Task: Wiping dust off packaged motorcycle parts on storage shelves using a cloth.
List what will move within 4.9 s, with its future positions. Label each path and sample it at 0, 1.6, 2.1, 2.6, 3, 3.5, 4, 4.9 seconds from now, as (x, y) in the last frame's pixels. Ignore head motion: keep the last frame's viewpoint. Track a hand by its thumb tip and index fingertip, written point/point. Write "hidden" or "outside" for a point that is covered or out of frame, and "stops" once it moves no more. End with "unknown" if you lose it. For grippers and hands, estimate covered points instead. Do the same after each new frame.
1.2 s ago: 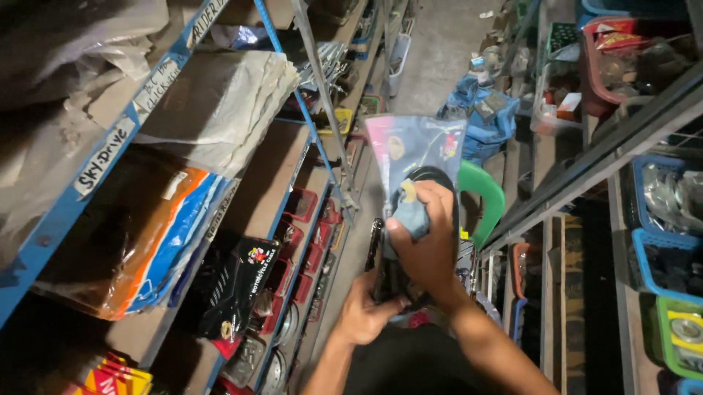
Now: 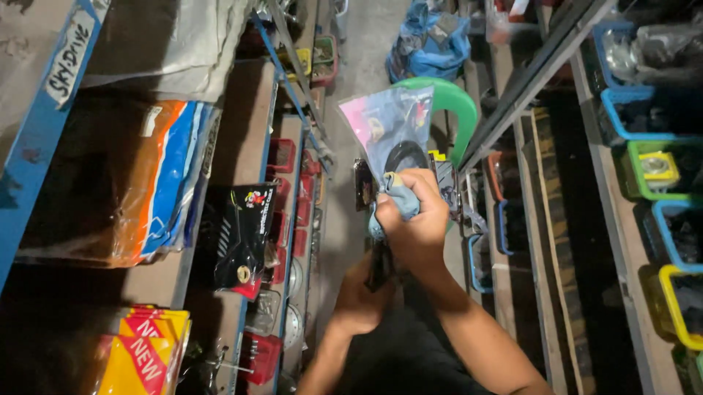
light blue cloth: (395, 202) (406, 126) (334, 217) (343, 238) (382, 214) (414, 137) (396, 146) (367, 251)
black and red cable packet with clear back: (393, 176) (381, 107) (339, 173) (364, 207) (376, 189) (387, 118) (400, 114) (348, 223)
left hand: (393, 284)/(396, 261) (381, 184)/(353, 139) (315, 258)/(312, 243) (351, 301)/(344, 298) (355, 241)/(356, 212) (351, 146)/(369, 126) (376, 163)/(376, 137) (342, 278)/(335, 265)
right hand: (385, 202)/(389, 188) (405, 143)/(404, 116) (336, 252)/(330, 214) (345, 254)/(341, 223) (387, 250)/(380, 211) (419, 177)/(404, 145) (406, 176)/(386, 139) (360, 297)/(349, 268)

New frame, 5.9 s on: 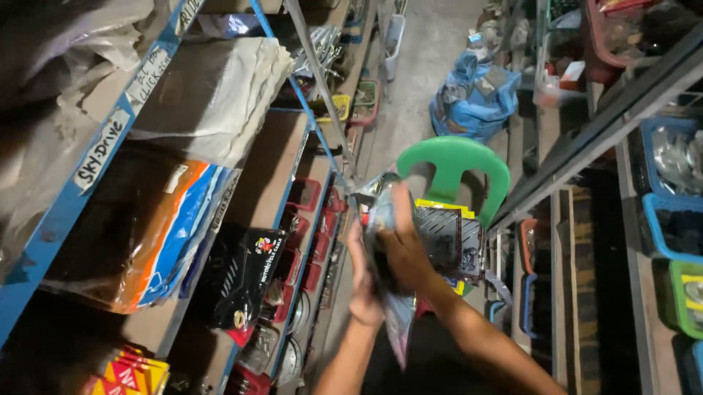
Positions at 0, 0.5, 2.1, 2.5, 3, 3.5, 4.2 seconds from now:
light blue cloth: (383, 214) (373, 214) (352, 270) (317, 271) (303, 292) (297, 302) (316, 297)
black and red cable packet with clear back: (384, 250) (387, 238) (351, 277) (366, 239) (345, 249) (309, 312) (344, 275)
left hand: (359, 268)/(363, 219) (369, 249)/(363, 219) (297, 299)/(326, 279) (310, 257)/(343, 232) (297, 256)/(330, 234) (256, 301)/(301, 282) (323, 329)/(325, 290)
right hand: (376, 230)/(393, 186) (371, 226)/(377, 187) (355, 272)/(359, 233) (317, 297)/(312, 251) (315, 333)/(295, 284) (298, 314)/(294, 263) (312, 299)/(316, 261)

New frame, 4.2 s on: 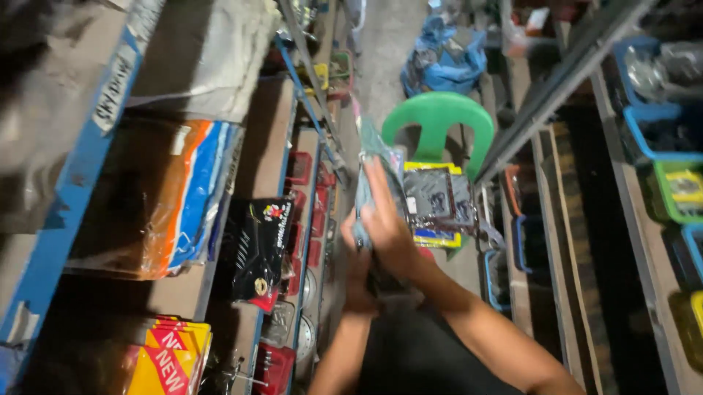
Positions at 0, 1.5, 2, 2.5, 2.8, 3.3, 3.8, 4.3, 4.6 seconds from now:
light blue cloth: (364, 208) (367, 227) (361, 236) (428, 133) (424, 148) (379, 141) (439, 136) (468, 205) (441, 226)
black and red cable packet with clear back: (376, 197) (390, 201) (393, 214) (406, 171) (430, 159) (429, 172) (395, 203) (402, 196) (402, 197)
left hand: (368, 250)/(359, 219) (350, 226)/(358, 204) (360, 245)/(356, 221) (376, 181)/(403, 168) (387, 149)/(412, 132) (368, 164)/(376, 148) (386, 247)/(347, 184) (358, 236)/(340, 211) (381, 195)/(380, 200)
right hand: (361, 210)/(356, 175) (380, 249)/(364, 216) (368, 260)/(352, 219) (432, 148)/(428, 123) (426, 160)/(417, 125) (395, 183)/(375, 147) (433, 156)/(443, 123) (456, 190)/(474, 184) (435, 226)/(438, 217)

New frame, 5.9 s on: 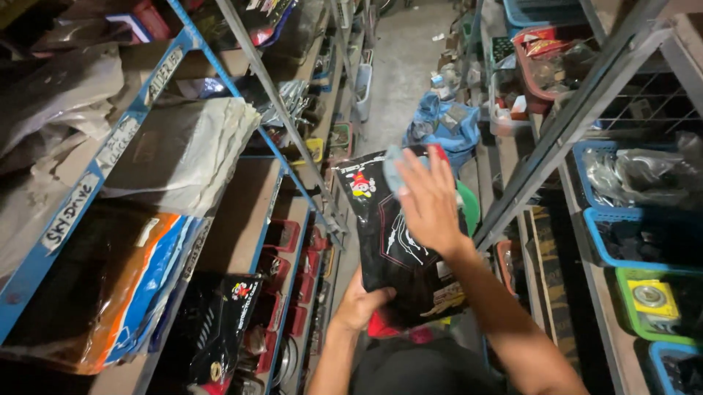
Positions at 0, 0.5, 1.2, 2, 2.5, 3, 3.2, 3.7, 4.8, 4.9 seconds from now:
light blue cloth: (398, 170) (360, 219) (376, 311) (457, 229) (467, 245) (442, 324) (443, 359) (363, 342) (232, 309) (210, 311)
black and red cable packet with clear back: (404, 233) (380, 261) (371, 313) (399, 226) (368, 213) (367, 314) (366, 335) (309, 351) (200, 365) (191, 361)
left hand: (390, 298)/(390, 252) (365, 313)/(366, 280) (311, 362)/(328, 346) (342, 293)/(355, 275) (346, 248)/(339, 235) (328, 334)/(331, 315) (332, 390)/(332, 372) outside outside outside
right hand: (398, 193)/(391, 165) (364, 248)/(360, 213) (371, 339)/(375, 301) (453, 213)/(452, 223) (487, 232)/(472, 235) (416, 311)/(420, 302) (424, 339)/(428, 331) (349, 351)/(354, 337) (238, 317)/(232, 309) (206, 322)/(201, 314)

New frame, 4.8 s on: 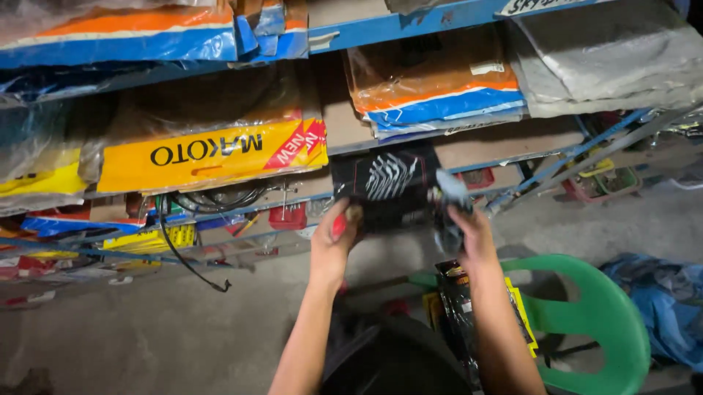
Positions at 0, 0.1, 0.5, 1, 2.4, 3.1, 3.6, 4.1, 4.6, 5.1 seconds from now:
light blue cloth: (451, 201) (450, 187) (438, 193) (425, 184) (451, 315) (471, 340) (469, 340) (455, 359) (444, 363) outside
black and red cable packet with clear back: (387, 187) (389, 179) (379, 177) (380, 180) (416, 201) stops
black GRS motorcycle cable packet with checkered border: (458, 307) (458, 307) (458, 307) (458, 307) (458, 307) (458, 307) (463, 303) (459, 314) (456, 321) (472, 314)
left hand: (359, 226)/(349, 204) (360, 208)/(348, 188) (352, 214)/(351, 194) (368, 199)/(356, 176) (427, 325)/(428, 317) (455, 331)/(454, 327) (455, 320)/(450, 315) (456, 314)/(446, 310) (455, 323)/(438, 318) (456, 319)/(460, 312)
right hand: (447, 211)/(449, 199) (441, 189)/(441, 178) (435, 195)/(432, 186) (426, 174)/(424, 170) (459, 321)/(465, 312) (476, 344)/(475, 346) (478, 346)/(477, 346) (466, 361)/(465, 361) (453, 365)/(451, 363) outside

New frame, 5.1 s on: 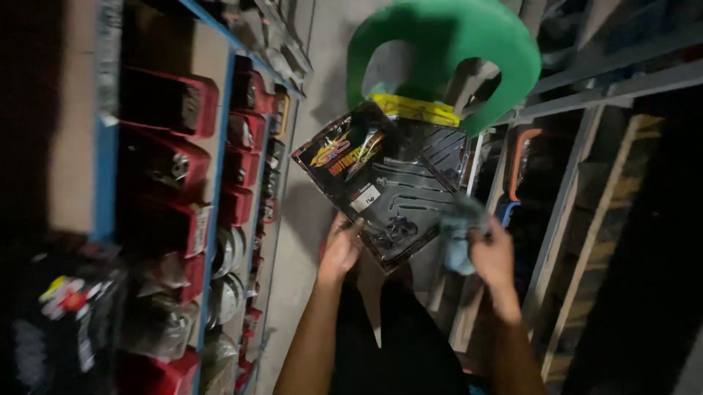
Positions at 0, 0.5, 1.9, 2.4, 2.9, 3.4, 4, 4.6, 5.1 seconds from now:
light blue cloth: (462, 234) (422, 355) outside (377, 234) (405, 211) outside outside outside hidden
black GRS motorcycle cable packet with checkered border: (371, 184) (388, 161) outside outside outside outside outside outside (416, 336)
left hand: (360, 224)/(356, 212) (335, 230)/(356, 224) outside/(264, 365) outside/(345, 394) outside outside outside outside/(219, 362) (246, 382)/(326, 295)
right hand: (469, 235)/(471, 220) (435, 372)/(418, 347) outside (417, 302)/(395, 268) (444, 253)/(402, 254) outside outside outside unknown

